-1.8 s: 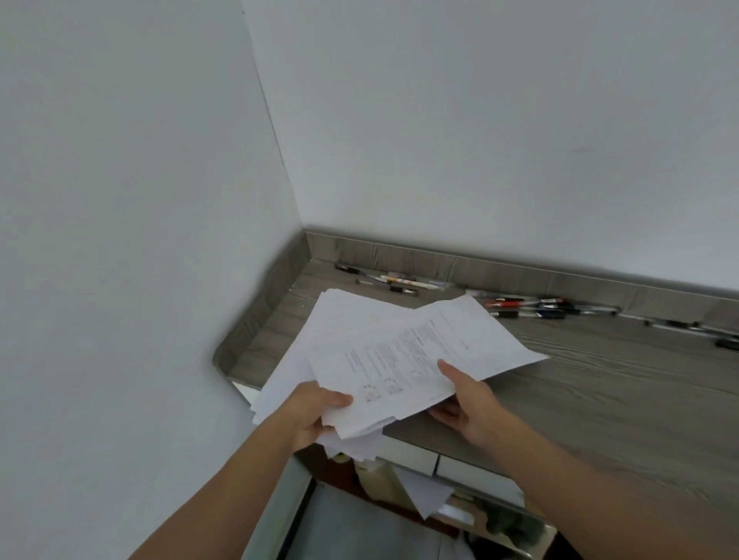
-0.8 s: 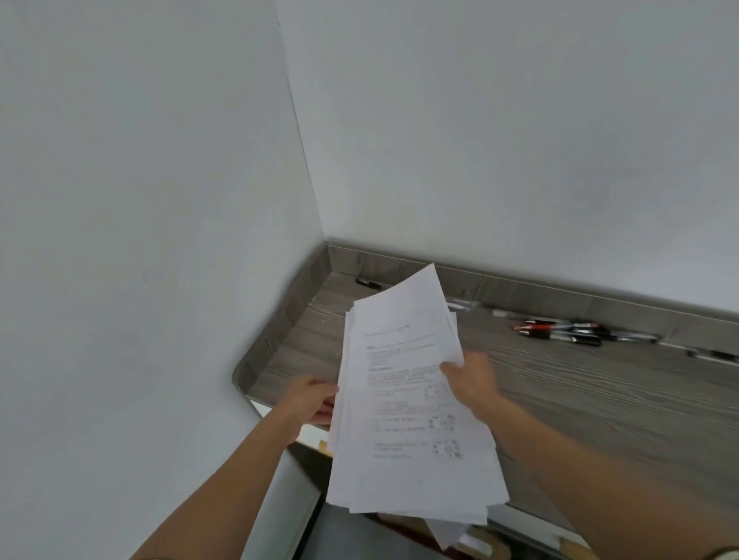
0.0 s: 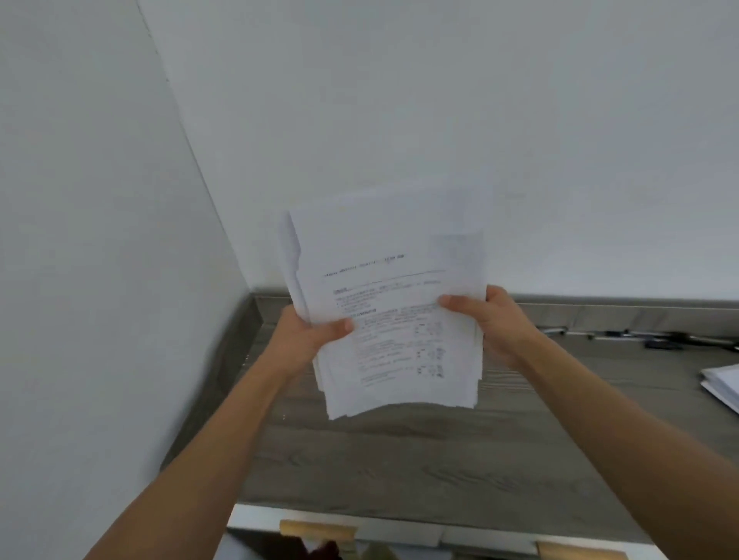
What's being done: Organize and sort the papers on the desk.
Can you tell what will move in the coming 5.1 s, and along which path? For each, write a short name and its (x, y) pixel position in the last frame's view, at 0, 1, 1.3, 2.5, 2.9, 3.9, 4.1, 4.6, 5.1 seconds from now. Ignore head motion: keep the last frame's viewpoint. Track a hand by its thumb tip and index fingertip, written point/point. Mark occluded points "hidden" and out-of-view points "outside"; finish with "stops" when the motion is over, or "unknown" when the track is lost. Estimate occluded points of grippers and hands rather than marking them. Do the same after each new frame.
printed paper sheets: (390, 300) (419, 350) (420, 354) outside outside outside outside outside outside
thick white paper stack: (724, 386) (724, 386) (724, 386) (724, 386) (723, 432) outside outside (722, 552) hidden
left hand: (355, 330)/(351, 303) (345, 255)/(326, 295) (367, 275)/(364, 278) (708, 431)/(704, 415) outside outside outside outside outside
right hand: (441, 302)/(436, 296) (455, 297)/(460, 292) (483, 252)/(468, 291) outside outside outside outside outside outside

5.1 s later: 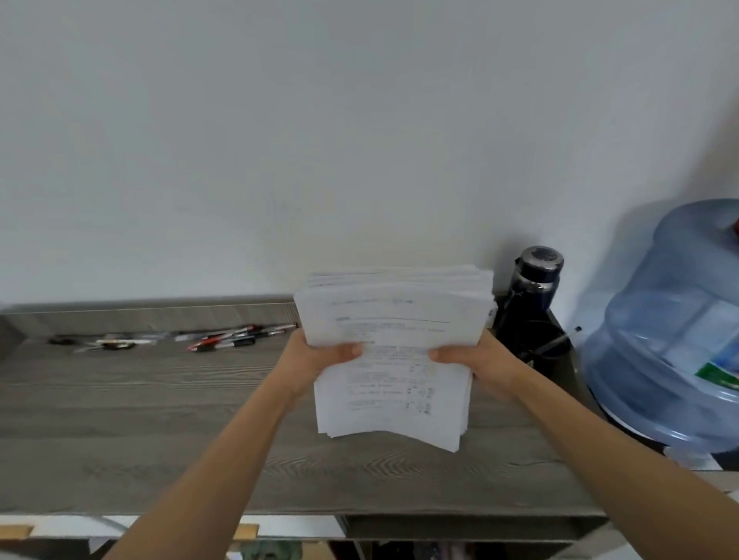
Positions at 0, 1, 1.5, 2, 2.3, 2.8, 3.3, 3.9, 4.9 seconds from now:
printed paper sheets: (393, 356) (390, 342) (391, 344) (397, 355) (394, 358) (391, 464) outside (475, 552) (447, 519)
left hand: (364, 350)/(356, 325) (334, 263)/(350, 258) (350, 268)/(341, 267) (363, 363)/(362, 340) (361, 378)/(362, 354) (354, 456)/(366, 432) outside (346, 480)/(349, 464) (329, 466)/(328, 449)
right hand: (427, 359)/(420, 328) (452, 258)/(436, 276) (444, 287)/(444, 267) (424, 360)/(425, 333) (423, 373)/(423, 347) (434, 435)/(417, 436) outside (493, 543)/(489, 547) (442, 526)/(453, 540)

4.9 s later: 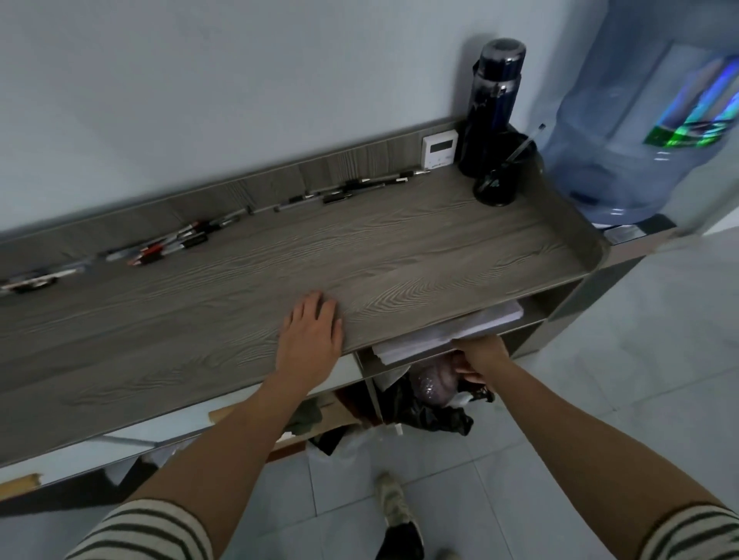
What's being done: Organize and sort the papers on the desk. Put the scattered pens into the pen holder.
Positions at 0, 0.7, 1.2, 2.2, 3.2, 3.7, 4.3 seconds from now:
printed paper sheets: (450, 333) (446, 362) hidden hidden hidden hidden hidden
bunch of black and clear pens: (25, 286) (25, 286) (25, 286) outside outside (4, 301) (22, 279)
bunch of clear gel pens: hidden hidden (68, 258) (70, 257) (45, 231) (63, 256) (80, 235)
left hand: (337, 319)/(329, 309) (200, 377)/(203, 363) (27, 371)/(29, 356) outside outside outside/(1, 306) (1, 299)/(9, 296)
right hand: (447, 339)/(457, 348) (337, 314)/(345, 317) (138, 301)/(151, 295) (64, 271)/(64, 269) (75, 243)/(84, 245) (81, 272)/(93, 261) (88, 241)/(107, 253)

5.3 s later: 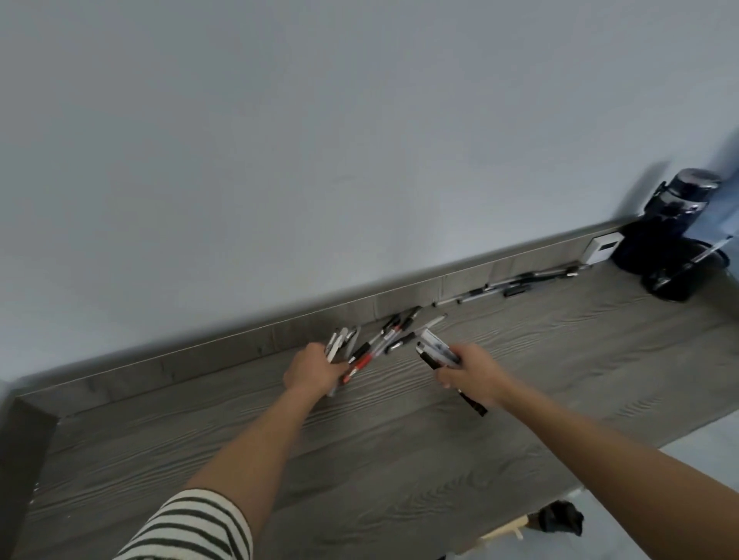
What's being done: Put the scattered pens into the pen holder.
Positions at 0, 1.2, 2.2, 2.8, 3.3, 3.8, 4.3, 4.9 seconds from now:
bunch of black and clear pens: (336, 349) (557, 262) (680, 237) (675, 259) stops
white and orange pen: (335, 349) (580, 279) (714, 237) (709, 259) hidden hidden hidden hidden
bunch of clear gel pens: (449, 367) outside (694, 261) stops
bunch of black gel pens: (404, 330) (404, 330) hidden hidden hidden (414, 330) (419, 323) (449, 325)
left hand: (350, 364)/(335, 364) (581, 247)/(580, 274) (708, 232)/(701, 234) (672, 212)/(654, 219) (462, 288)/(460, 290) (371, 358)/(362, 355) (359, 359)/(350, 368) (368, 361)/(362, 352)
right hand: (438, 377)/(444, 375) outside/(738, 243) outside outside (571, 282)/(559, 275) (448, 329)/(427, 319) (435, 323)/(428, 320) (452, 327)/(452, 319)

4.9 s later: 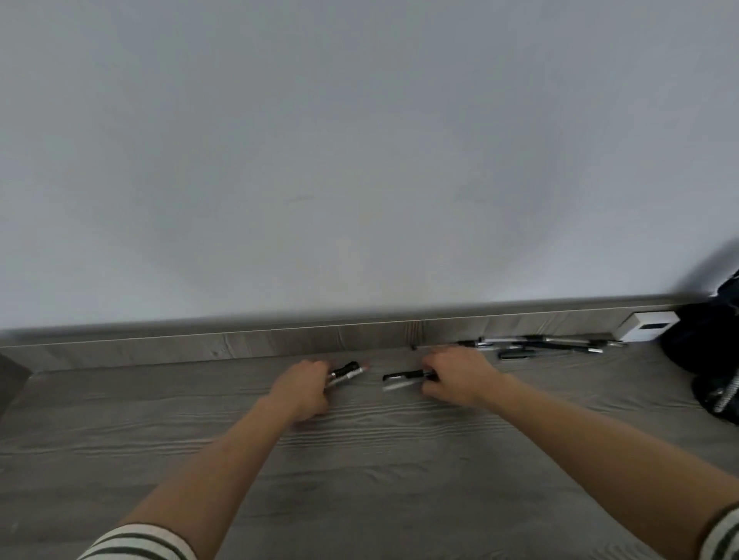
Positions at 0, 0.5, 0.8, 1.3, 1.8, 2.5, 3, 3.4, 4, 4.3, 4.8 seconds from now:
bunch of red and black pens: (335, 378) (413, 364) (462, 357) (469, 358) (584, 307) outside outside outside stops
bunch of black gel pens: (421, 376) (555, 337) (573, 350) (593, 362) outside outside stops
clear pen with black cap: (448, 345) (448, 345) (448, 345) (448, 345) (448, 345) (448, 345) (448, 345) (448, 345) (428, 368) (428, 353) (533, 357)
pair of clear pens with black grips: (554, 342) (554, 342) (554, 342) (554, 342) (554, 342) (554, 342) (554, 342) (554, 342) (545, 351) (519, 354) (633, 350)
black-capped gel pen: (531, 353) (531, 353) (531, 353) (531, 353) (531, 353) (531, 353) (531, 353) (531, 353) (531, 353) (531, 353) (552, 378)
left hand: (321, 394)/(321, 380) (412, 373)/(413, 370) (468, 361)/(467, 357) (480, 376)/(472, 362) (645, 297)/(633, 336) outside outside (578, 321)/(571, 322) (447, 362)/(446, 350) (438, 353)/(434, 343) (550, 370)/(535, 354)
right hand: (422, 381)/(428, 370) (555, 341)/(555, 341) (573, 362)/(564, 344) (602, 378)/(598, 366) outside outside outside (700, 361)/(690, 358) (596, 351)/(587, 339) (530, 364)/(524, 347) (634, 349)/(636, 349)

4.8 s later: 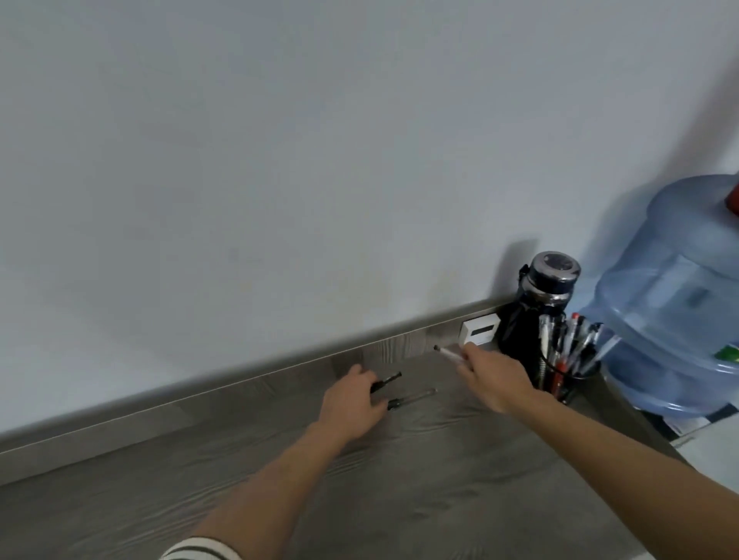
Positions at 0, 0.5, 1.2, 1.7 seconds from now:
clear pen with black cap: (375, 387) (407, 382) (536, 305) (567, 344)
pair of clear pens with black grips: (460, 359) (617, 306) (595, 349) (599, 350)
black-capped gel pen: (404, 401) (401, 385) (531, 313) (556, 349)
left hand: (388, 397)/(378, 383) (411, 386)/(399, 384) (554, 307)/(552, 311) (564, 334)/(561, 327)
right hand: (453, 359)/(460, 358) (596, 286)/(584, 323) (584, 338)/(600, 348) (605, 351)/(606, 341)

